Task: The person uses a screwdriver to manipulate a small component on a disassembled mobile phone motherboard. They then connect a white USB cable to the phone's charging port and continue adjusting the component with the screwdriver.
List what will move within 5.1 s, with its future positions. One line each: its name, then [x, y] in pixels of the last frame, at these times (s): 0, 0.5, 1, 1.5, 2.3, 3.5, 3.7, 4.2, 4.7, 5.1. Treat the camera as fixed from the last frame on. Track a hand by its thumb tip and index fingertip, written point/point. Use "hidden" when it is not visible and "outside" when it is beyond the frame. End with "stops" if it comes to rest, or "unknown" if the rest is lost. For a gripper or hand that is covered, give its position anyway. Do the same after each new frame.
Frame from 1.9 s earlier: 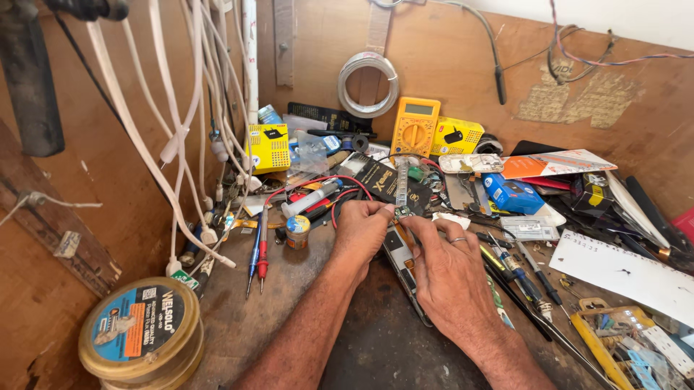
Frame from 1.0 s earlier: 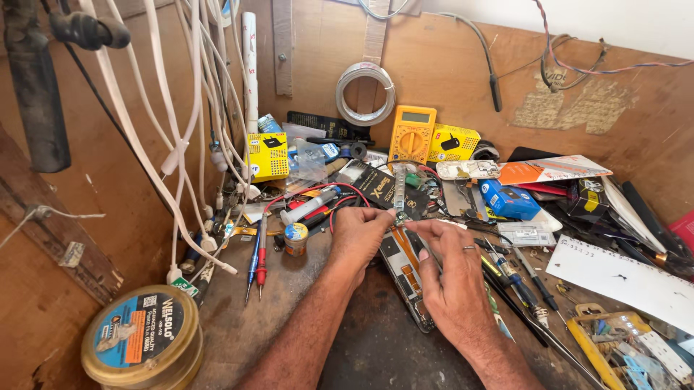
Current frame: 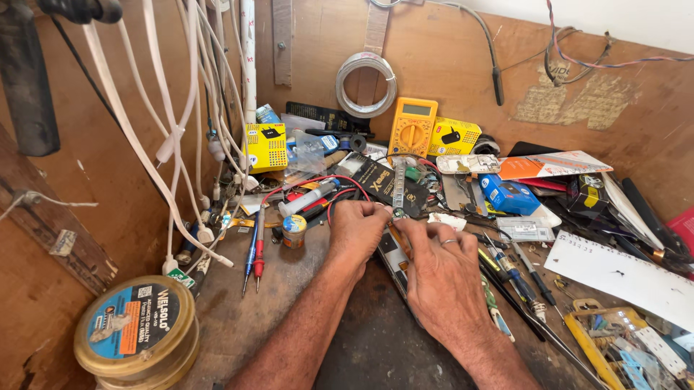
right hand: [415, 256]/[402, 221] [438, 242]/[437, 219] [434, 249]/[434, 227] [435, 249]/[438, 225] [427, 255]/[421, 225] [431, 238]/[434, 226] [423, 220]/[425, 218] [415, 222]/[417, 221] stops

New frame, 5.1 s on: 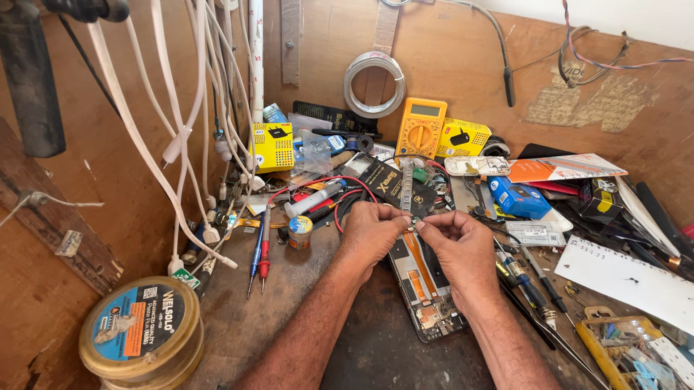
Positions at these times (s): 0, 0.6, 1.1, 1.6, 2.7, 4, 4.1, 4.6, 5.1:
left hand: [409, 222]/[410, 221] [407, 223]/[408, 225] [410, 220]/[411, 221] [408, 225]/[410, 221] [409, 226]/[411, 223] [402, 202]/[415, 218] [390, 194]/[413, 217] [370, 178]/[417, 211] [415, 214]/[421, 214]
right hand: [418, 226]/[423, 224] [417, 228]/[421, 227] [423, 227]/[427, 225] [422, 229]/[425, 227] [421, 230]/[426, 230] [443, 217]/[438, 216] [441, 220]/[437, 218] [432, 224]/[434, 218] [433, 224]/[436, 218]

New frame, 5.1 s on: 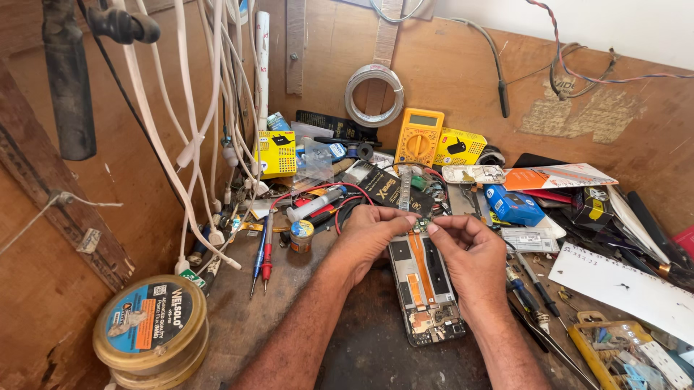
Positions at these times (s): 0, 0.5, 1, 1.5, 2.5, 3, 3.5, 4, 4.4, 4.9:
right hand: [431, 229]/[434, 223] [431, 232]/[426, 225] [427, 233]/[424, 224] [427, 232]/[424, 224] [427, 230]/[429, 228] [424, 231]/[428, 229] [422, 234]/[426, 234] [420, 234]/[425, 234] [422, 236]/[426, 236] [426, 230]/[429, 231]

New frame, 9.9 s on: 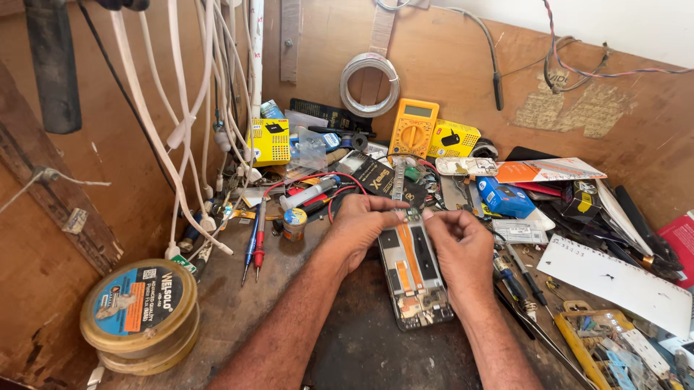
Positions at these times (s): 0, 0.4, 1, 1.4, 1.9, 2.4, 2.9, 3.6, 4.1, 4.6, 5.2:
disassembled mobile phone: [414, 269] [402, 256] [406, 262] [408, 263] [406, 263] [406, 261] [407, 261] [408, 263] [408, 265] [415, 249] [417, 249]
black tweezers: [511, 305] [511, 305] hidden hidden hidden [516, 292] [531, 266] [521, 242] [526, 227] [463, 206] [451, 217]
left hand: [403, 217]/[407, 208] [391, 204]/[395, 194] [393, 209]/[398, 200] [392, 209]/[396, 199] [391, 211]/[395, 200] [389, 210]/[395, 200] [390, 210]/[395, 200] [391, 211]/[397, 202] [392, 211]/[397, 203] [386, 209]/[386, 199] [386, 208]/[387, 198]
right hand: [428, 215]/[428, 221] [428, 210]/[430, 220] [482, 227]/[484, 228] [489, 281]/[496, 279] [488, 282]/[497, 285] [506, 260]/[511, 256] [524, 262]/[528, 257] [511, 239]/[521, 231] [521, 219]/[516, 213] [433, 204]/[434, 199] [424, 214]/[424, 208]

